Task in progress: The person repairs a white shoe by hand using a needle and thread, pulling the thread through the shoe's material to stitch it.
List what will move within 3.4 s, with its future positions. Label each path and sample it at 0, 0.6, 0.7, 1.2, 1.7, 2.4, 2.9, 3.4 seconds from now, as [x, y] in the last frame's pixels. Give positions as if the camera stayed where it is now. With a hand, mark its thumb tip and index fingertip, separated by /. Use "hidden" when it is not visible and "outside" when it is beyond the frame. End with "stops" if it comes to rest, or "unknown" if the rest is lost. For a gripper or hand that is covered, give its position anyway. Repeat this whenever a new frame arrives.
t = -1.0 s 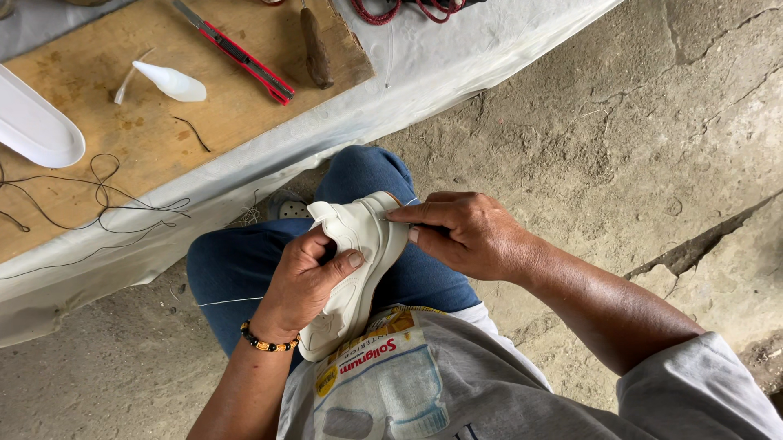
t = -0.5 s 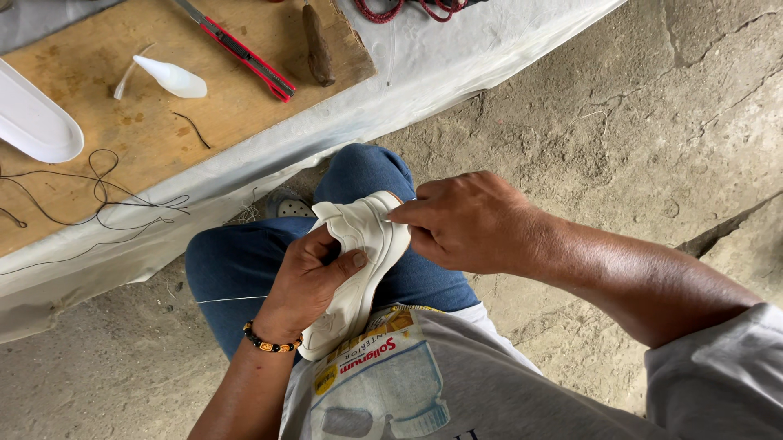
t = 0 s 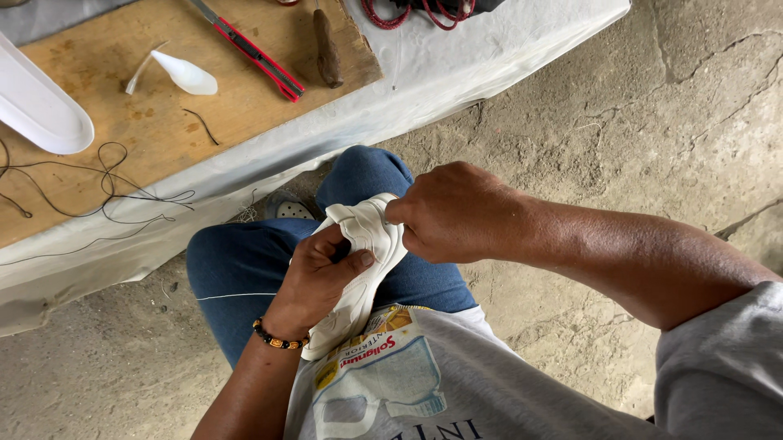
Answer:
dark-handled stitching needle (awl): hidden [393, 220] [399, 214] [400, 215] [401, 215] [413, 215] [421, 215] [417, 208]
white thread: [239, 295] [229, 304] [224, 297] [310, 266] [237, 285] [243, 275] [279, 229] [223, 288]
left hand: [380, 251]/[382, 231] [372, 246]/[357, 238] [344, 245]/[317, 234] [276, 290]/[285, 283] [349, 239]/[365, 239] [350, 237]/[356, 230] [255, 240]/[258, 226] [326, 242]/[322, 212]
right hand: [407, 223]/[393, 223] [397, 223]/[391, 215] [398, 216]/[394, 214] [399, 217]/[411, 211] [394, 220]/[401, 211] [424, 209]/[417, 224] [389, 232]/[412, 206] [419, 210]/[411, 203]

